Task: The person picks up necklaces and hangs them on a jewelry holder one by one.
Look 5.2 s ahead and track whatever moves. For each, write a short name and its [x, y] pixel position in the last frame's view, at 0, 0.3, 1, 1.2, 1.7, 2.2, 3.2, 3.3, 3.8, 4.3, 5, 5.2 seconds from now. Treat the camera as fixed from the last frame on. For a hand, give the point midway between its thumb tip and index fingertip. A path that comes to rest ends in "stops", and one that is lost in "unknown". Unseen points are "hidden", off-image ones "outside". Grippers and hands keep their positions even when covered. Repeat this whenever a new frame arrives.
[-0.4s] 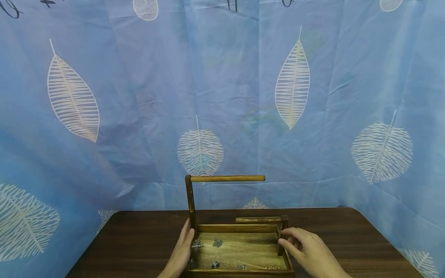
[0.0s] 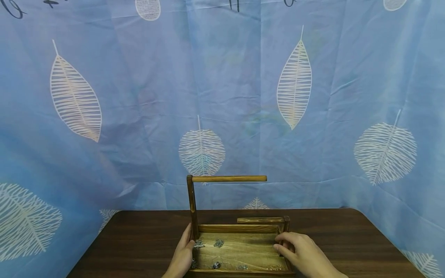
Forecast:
thin gold chain necklace: [275, 268] [275, 268] [275, 268] [275, 268] [272, 268] [271, 268] [271, 268] [271, 268] [272, 268] [272, 267] [268, 257] [268, 255]
right hand: [278, 247] [276, 252] [275, 264] [277, 268] [278, 269] [276, 269] [277, 268] [277, 268] [276, 266] [278, 266] [273, 249] [272, 244]

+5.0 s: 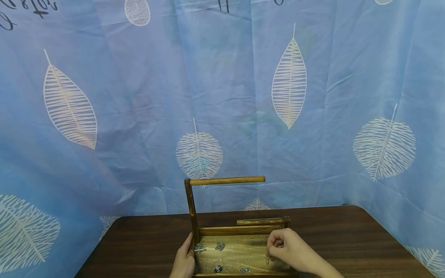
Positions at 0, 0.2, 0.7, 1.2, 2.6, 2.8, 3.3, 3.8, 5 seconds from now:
thin gold chain necklace: [268, 259] [268, 256] [270, 250] [272, 243] [259, 225] [252, 223] [241, 220] [235, 220] [249, 216]
right hand: [273, 250] [273, 246] [272, 239] [270, 227] [256, 209] [250, 206] [240, 198] [233, 196] [249, 195]

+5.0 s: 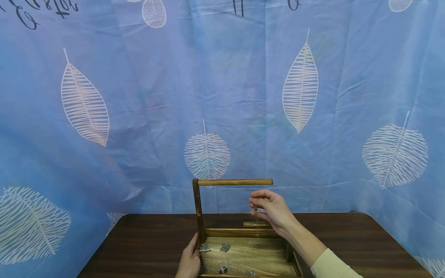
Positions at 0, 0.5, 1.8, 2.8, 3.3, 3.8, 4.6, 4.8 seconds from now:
thin gold chain necklace: [256, 219] [266, 221] [285, 224] [285, 232] [286, 234] stops
right hand: [256, 197] [265, 198] [284, 200] [284, 210] [286, 215] [292, 225] [289, 231] [289, 231]

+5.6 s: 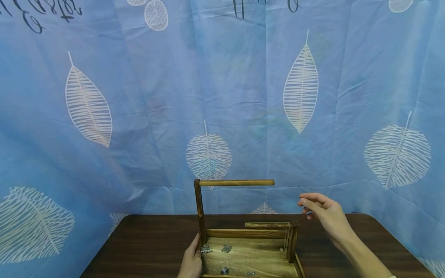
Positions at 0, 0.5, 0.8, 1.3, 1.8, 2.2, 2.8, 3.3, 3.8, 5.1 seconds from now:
thin silver chain necklace: [251, 273] [251, 273] [251, 273] [251, 273] [251, 274] [250, 274] [250, 274] [249, 274] [247, 273] [241, 263]
right hand: [304, 198] [276, 214] [254, 244] [246, 264] [249, 267] [253, 271] [256, 273] [255, 273] [255, 273] [246, 246]

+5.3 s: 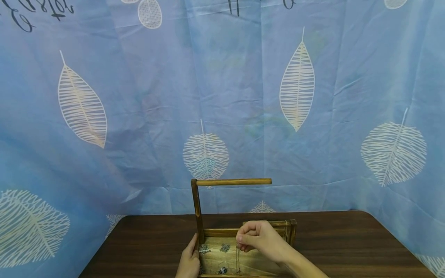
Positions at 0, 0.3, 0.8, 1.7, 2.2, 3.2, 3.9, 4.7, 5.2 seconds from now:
thin silver chain necklace: [238, 260] [241, 255] [239, 248] [234, 227] [238, 226] [251, 229] [261, 238] [265, 245] [267, 250]
right hand: [242, 239] [240, 228] [237, 212] [234, 193] [237, 190] [254, 194] [261, 193] [269, 202] [271, 210]

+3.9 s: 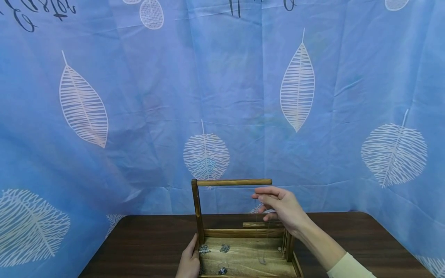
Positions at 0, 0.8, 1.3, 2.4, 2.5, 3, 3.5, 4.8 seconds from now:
thin silver chain necklace: [261, 239] [265, 246] [267, 250] [268, 254] [268, 254] [269, 254] [269, 251] [268, 242]
right hand: [262, 193] [269, 203] [272, 211] [274, 233] [274, 233] [274, 237] [273, 242] [234, 245]

